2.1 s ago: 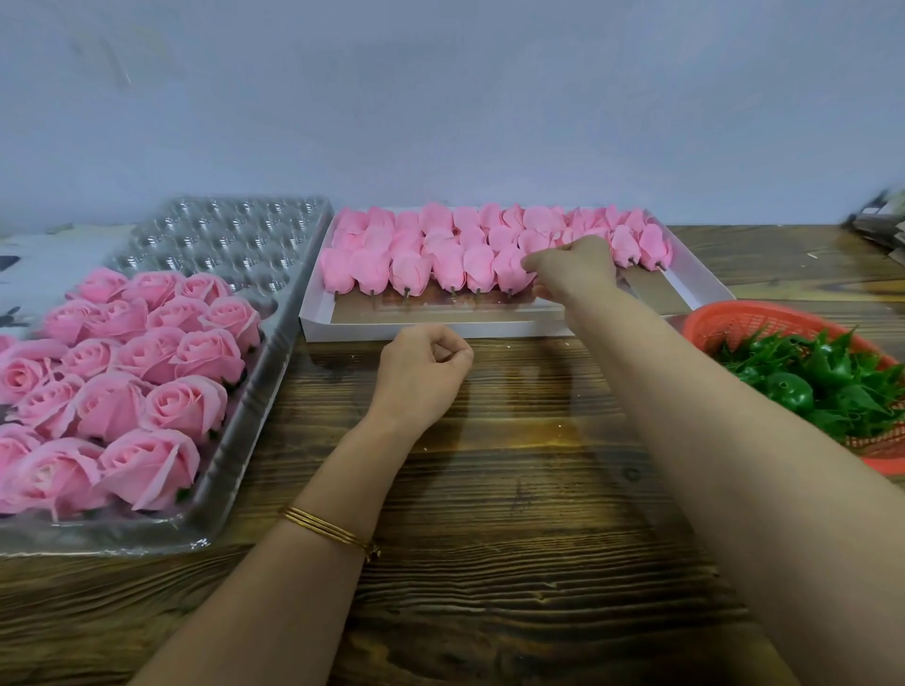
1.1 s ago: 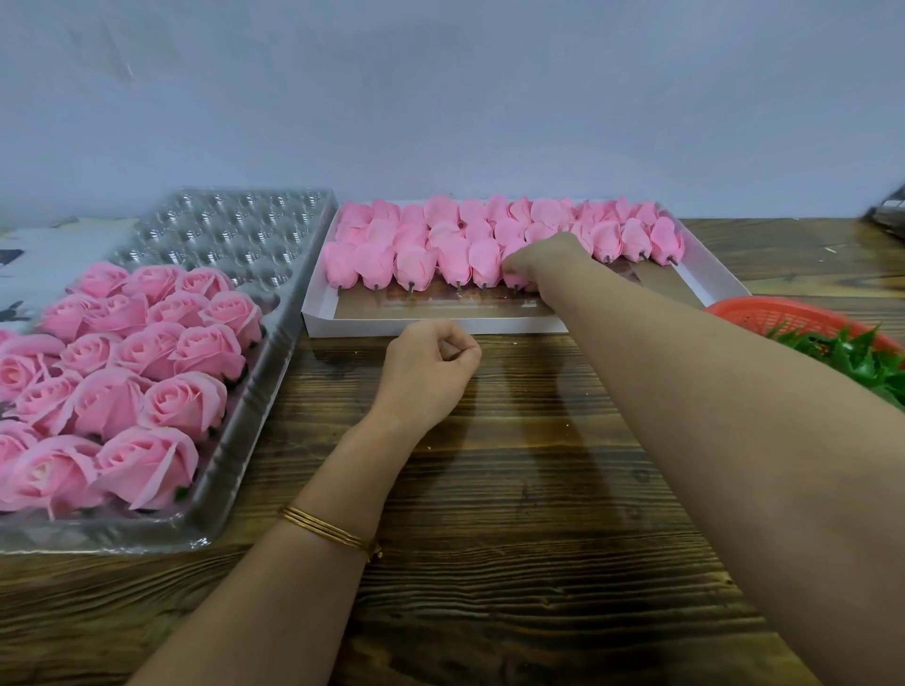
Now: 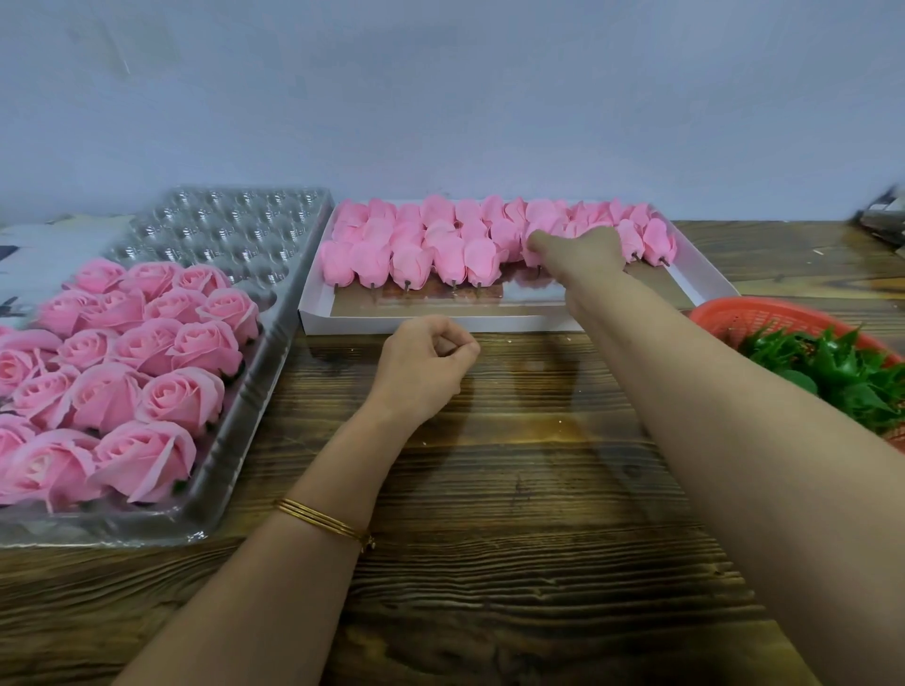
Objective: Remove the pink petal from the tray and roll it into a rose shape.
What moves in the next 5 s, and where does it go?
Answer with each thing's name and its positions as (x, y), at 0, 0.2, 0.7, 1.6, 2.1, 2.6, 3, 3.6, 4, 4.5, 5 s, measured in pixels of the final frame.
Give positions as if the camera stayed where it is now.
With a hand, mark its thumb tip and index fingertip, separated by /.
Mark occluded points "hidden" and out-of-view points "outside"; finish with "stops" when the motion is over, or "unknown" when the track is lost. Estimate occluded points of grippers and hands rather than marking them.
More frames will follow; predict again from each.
pink rosebud: (542, 239) (542, 230) (501, 296) (489, 334) (482, 339) (481, 341) (480, 345) (467, 332) stops
left hand: (476, 343)/(477, 346) (486, 344)/(480, 342) (500, 308)/(525, 322) (530, 360)/(533, 338) (522, 354)/(531, 350) (521, 358)/(520, 339) (524, 365)/(521, 346) (515, 344)/(491, 353) (519, 343)/(489, 361) (523, 353)/(511, 353) (524, 344)/(517, 361)
right hand: (534, 243)/(551, 251) (530, 242)/(541, 269) (482, 312)/(492, 337) (475, 371)/(531, 321) (484, 381)/(515, 313) (495, 369)/(473, 324) (490, 376)/(469, 335) (465, 395)/(497, 354) (466, 387)/(494, 377) (462, 388)/(469, 378) (465, 388)/(469, 356)

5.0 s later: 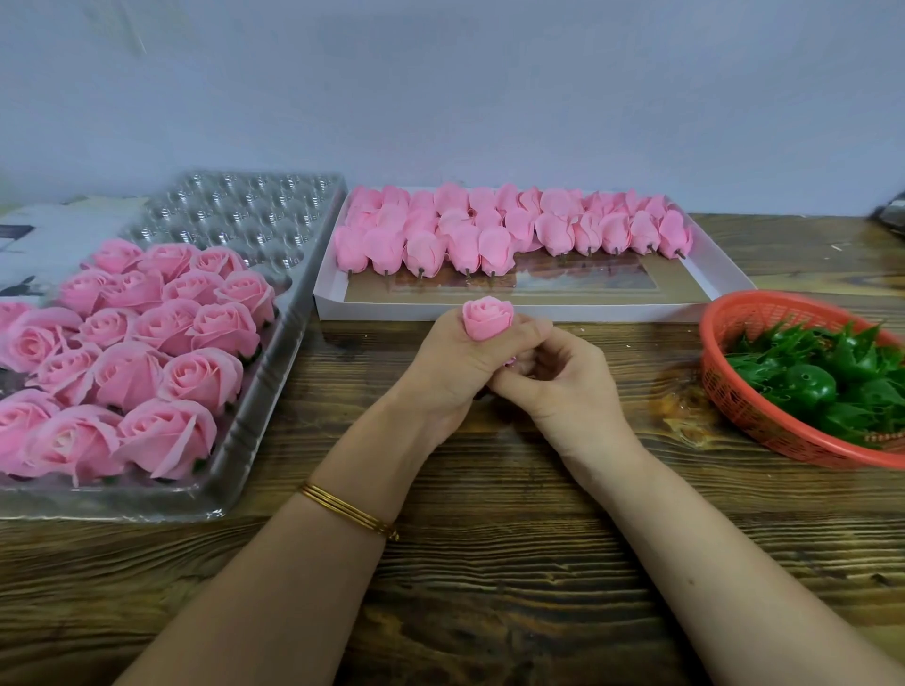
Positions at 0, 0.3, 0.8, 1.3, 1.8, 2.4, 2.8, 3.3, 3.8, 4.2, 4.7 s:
pink rosebud: (488, 320) (493, 320) (505, 333) (505, 346) (493, 329) (482, 319) (481, 319) (482, 320) (483, 317) (485, 319) (503, 339)
left hand: (540, 333)/(534, 349) (541, 331)/(538, 335) (548, 341)/(537, 335) (549, 357)/(537, 360) (535, 322)/(514, 345) (533, 313)/(517, 331) (532, 316)/(528, 318) (535, 318)/(530, 331) (533, 315)/(530, 336) (537, 324)/(538, 337) (546, 339)/(516, 363)
right hand: (480, 375)/(484, 344) (488, 374)/(482, 352) (526, 319)/(529, 322) (508, 333)/(509, 334) (534, 326)/(511, 338) (471, 375)/(484, 356) (478, 369)/(476, 365) (475, 373)/(497, 359) (470, 377)/(492, 347) (482, 374)/(485, 350) (522, 323)/(537, 333)

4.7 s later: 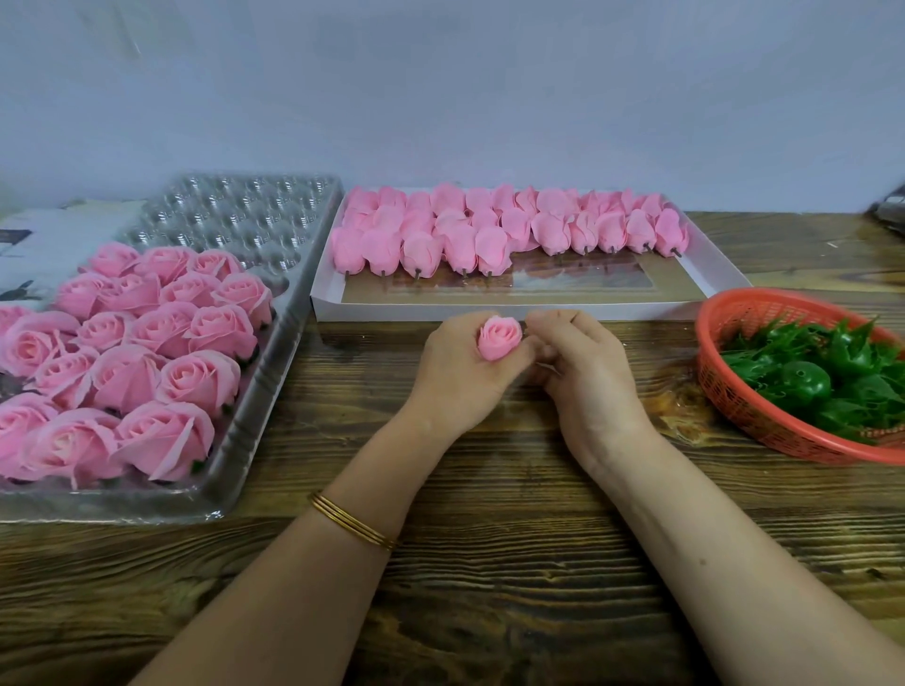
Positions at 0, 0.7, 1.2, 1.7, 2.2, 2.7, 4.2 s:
pink rosebud: (499, 338) (497, 347) (499, 340) (470, 320) stops
left hand: (542, 338)/(512, 362) (542, 347)/(526, 371) (541, 333)/(523, 365) (520, 316)/(504, 339) (530, 316)/(516, 335) (525, 311)/(518, 334) (526, 319)/(535, 324)
right hand: (518, 322)/(533, 332) (494, 336)/(510, 337) (522, 316)/(511, 339) (463, 380)/(488, 356) (474, 375)/(490, 369) (468, 377)/(487, 354) (513, 362)/(500, 336)

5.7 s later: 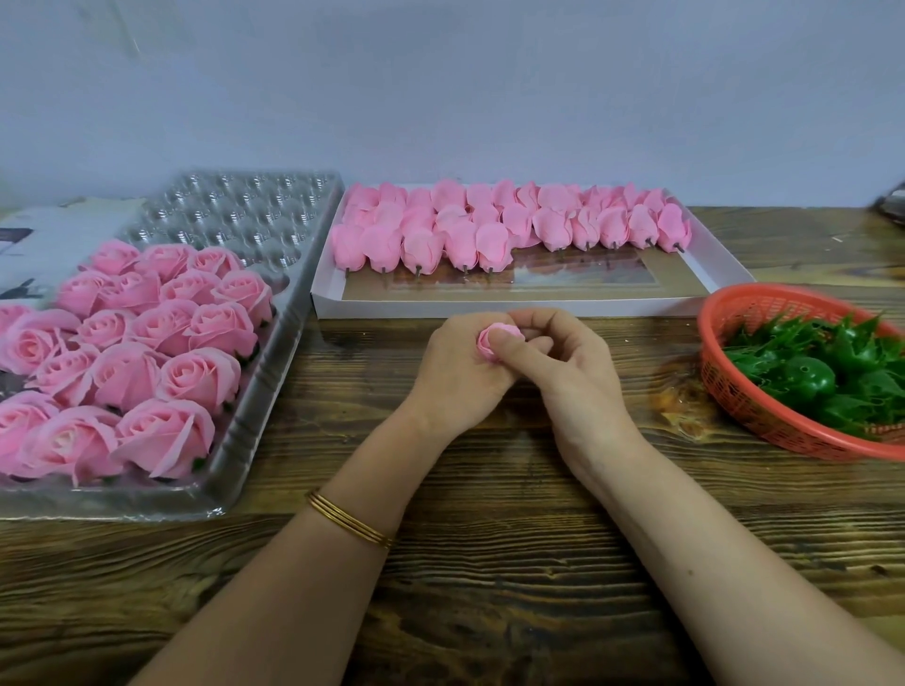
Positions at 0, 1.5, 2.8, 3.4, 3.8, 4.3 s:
pink rosebud: (496, 341) (475, 318) (483, 317) (482, 318) (484, 317) (487, 324)
left hand: (550, 344)/(551, 356) (527, 310)/(515, 332) (531, 315)/(529, 332) (532, 313)/(530, 333) (536, 317)/(529, 338) (533, 316)/(520, 338)
right hand: (487, 338)/(500, 326) (468, 368)/(487, 360) (468, 377)/(482, 341) (473, 378)/(476, 350) (477, 376)/(476, 354) (519, 309)/(515, 312)

